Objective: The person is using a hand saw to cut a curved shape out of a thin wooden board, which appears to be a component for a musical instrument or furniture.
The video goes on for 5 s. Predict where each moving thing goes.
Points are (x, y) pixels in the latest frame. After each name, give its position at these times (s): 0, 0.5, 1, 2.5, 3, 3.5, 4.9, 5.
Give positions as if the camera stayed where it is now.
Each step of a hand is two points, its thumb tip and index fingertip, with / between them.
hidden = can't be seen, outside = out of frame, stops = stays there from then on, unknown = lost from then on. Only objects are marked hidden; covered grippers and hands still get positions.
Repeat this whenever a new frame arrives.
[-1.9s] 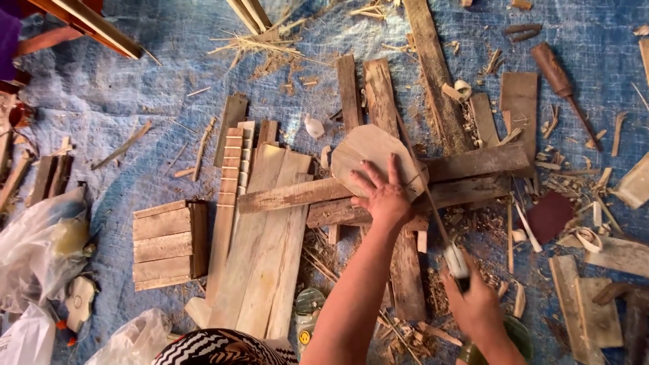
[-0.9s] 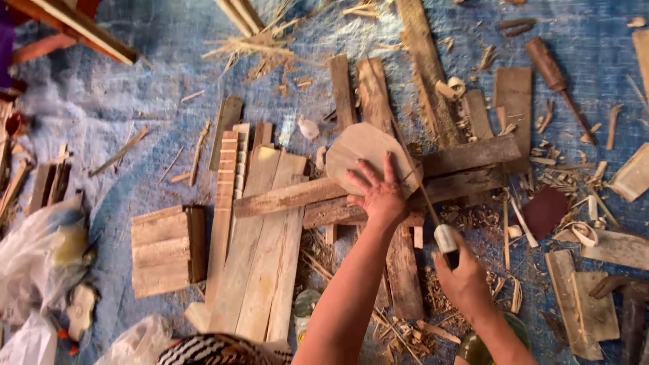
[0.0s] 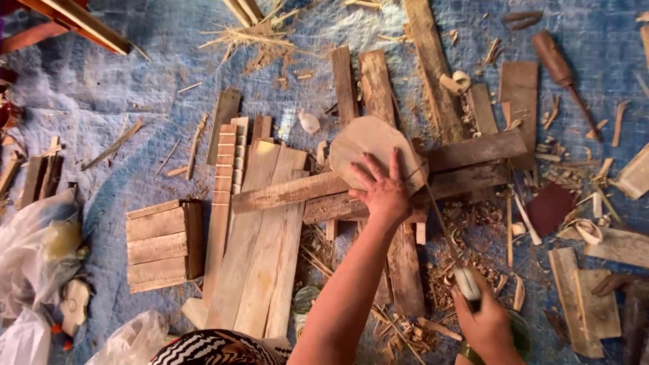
hand saw with white and black handle: (439, 221) (406, 175) (419, 170) (391, 216) (444, 248) (486, 244) (479, 205) (502, 235)
rounded octagonal wooden board: (376, 157) (363, 155) (376, 196) (320, 185) (355, 185) (398, 173) (403, 164) (402, 160)
left hand: (396, 201)/(397, 150) (408, 204)/(374, 150) (310, 211)/(292, 173) (337, 197)/(324, 177) (376, 197)/(363, 175) (419, 193)/(411, 161) (428, 175)/(410, 152) (428, 174)/(410, 150)
right hand: (455, 299)/(470, 269) (418, 222)/(430, 199) (433, 223)/(443, 217) (397, 293)/(406, 277) (479, 313)/(466, 302) (515, 317)/(513, 300) (498, 313)/(524, 290) (526, 329)/(538, 312)

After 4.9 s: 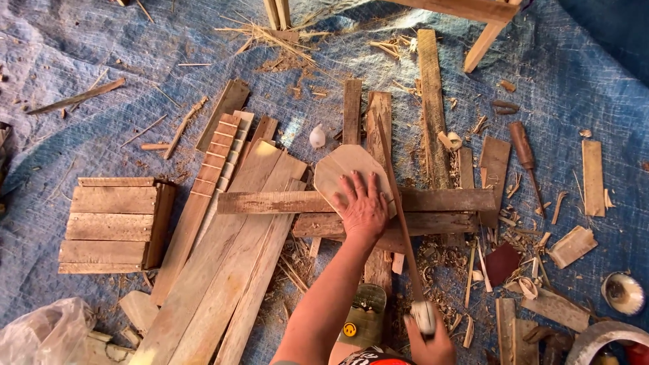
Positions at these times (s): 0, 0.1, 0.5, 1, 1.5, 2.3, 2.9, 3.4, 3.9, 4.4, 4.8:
hand saw with white and black handle: (404, 231) (410, 260) (400, 221) (397, 206) (396, 197) (415, 269) (408, 243) (413, 248) (416, 269) (415, 228) (406, 223)
rounded octagonal wooden board: (353, 184) (352, 180) (353, 185) (352, 183) (353, 180) (355, 178) (355, 180) (359, 180) (360, 181) (371, 181) (359, 183)
left hand: (382, 194)/(368, 172) (382, 194)/(369, 171) (382, 194)/(369, 172) (381, 194)/(370, 173) (384, 190)/(371, 169) (386, 189)/(374, 168) (386, 192)/(374, 171) (389, 193)/(378, 172) stops
right hand: (407, 324)/(427, 304) (420, 340)/(428, 325) (405, 305)/(425, 285) (401, 294)/(420, 276) (405, 284)/(421, 264) (414, 357)/(433, 332) (412, 331)/(425, 313) (413, 337)/(423, 322) (415, 337)/(437, 319) (409, 312)/(428, 297) (405, 304)/(424, 286)

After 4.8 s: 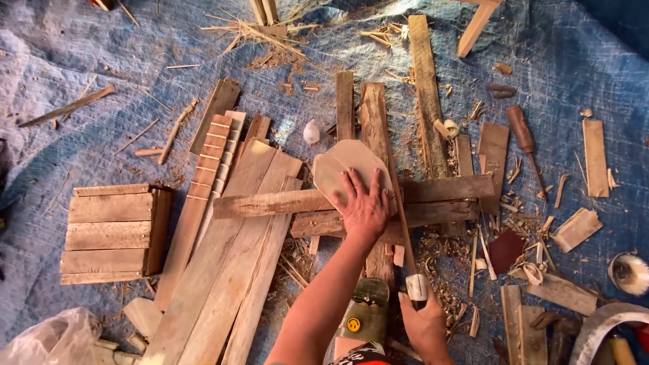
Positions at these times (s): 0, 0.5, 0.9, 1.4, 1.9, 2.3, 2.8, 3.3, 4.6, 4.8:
hand saw with white and black handle: (402, 218) (400, 198) (412, 250) (407, 258) (400, 224) (395, 189) (405, 231) (411, 255) (406, 225) (392, 181)
right hand: (403, 301)/(423, 282) (402, 285)/(417, 267) (408, 307)/(421, 294) (403, 325)/(414, 306) (399, 313)/(414, 299) (398, 273)/(414, 253) (406, 323)/(420, 305) (403, 326)/(421, 309) (408, 316)/(420, 306) (397, 261)/(412, 243)

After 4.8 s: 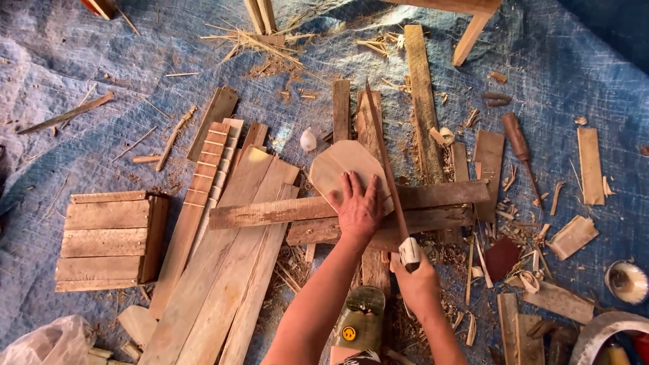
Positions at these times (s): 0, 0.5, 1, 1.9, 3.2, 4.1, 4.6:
hand saw with white and black handle: (391, 185) (399, 197) (398, 190) (406, 219) (398, 235) (399, 241) (392, 208)
left hand: (382, 198)/(373, 174) (388, 197)/(379, 175) (388, 195)/(380, 172) (386, 189)/(378, 170) (375, 251)/(374, 181) (377, 236)/(374, 184) (374, 244)/(375, 185)
right hand: (397, 264)/(411, 247) (397, 278)/(410, 263) (397, 275)/(407, 259) (405, 313)/(425, 291) (395, 328)/(416, 311) (398, 335)/(417, 315) (398, 294)/(415, 271)

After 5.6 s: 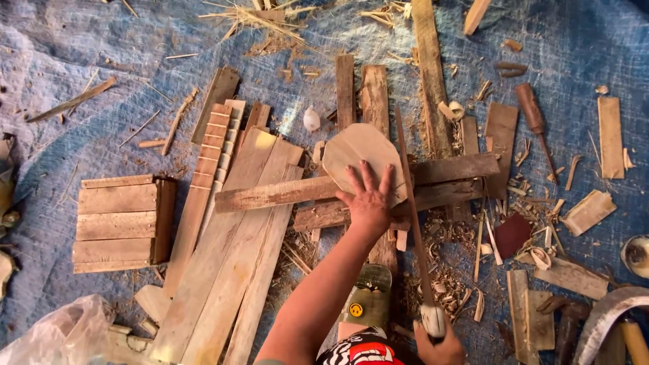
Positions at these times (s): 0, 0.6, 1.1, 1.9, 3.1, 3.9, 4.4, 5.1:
hand saw with white and black handle: (416, 231) (405, 181) (409, 202) (411, 207) (419, 225) (405, 169) (406, 163) (408, 173)
right hand: (416, 326)/(432, 308) (409, 267)/(425, 245) (410, 290)/(428, 272) (409, 301)/(424, 287) (419, 323)/(437, 311) (409, 257)/(419, 246) (412, 254)/(423, 244) (406, 264)/(418, 258)

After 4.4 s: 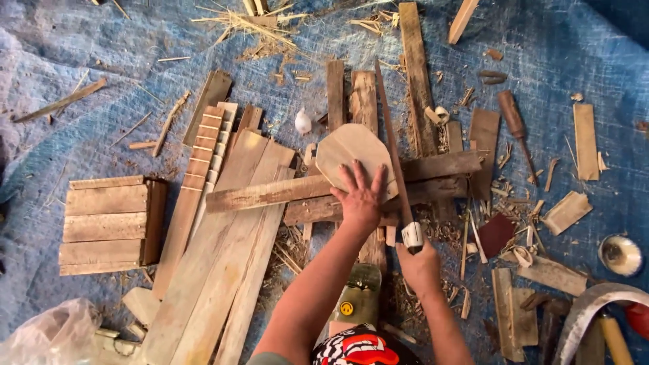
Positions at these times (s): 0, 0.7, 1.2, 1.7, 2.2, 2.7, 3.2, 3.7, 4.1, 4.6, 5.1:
hand saw with white and black handle: (396, 165) (397, 176) (394, 168) (396, 156) (405, 187) (396, 175) (391, 159) (399, 185) (403, 172) (402, 199) (400, 179)
left hand: (362, 212)/(383, 166) (366, 211)/(382, 164) (362, 208)/(382, 166) (369, 213)/(380, 166) (375, 206)/(389, 167) (377, 216)/(379, 161) (374, 216)/(373, 164) (363, 206)/(384, 166) (371, 207)/(382, 164) stops
right hand: (401, 255)/(412, 245) (395, 265)/(407, 259) (396, 250)/(407, 243) (395, 244)/(413, 234) (401, 278)/(412, 271) (396, 266)/(406, 264) (394, 247)/(406, 240) (396, 275)/(406, 273) (393, 255)/(402, 250) (400, 287)/(416, 270) (399, 271)/(409, 264)

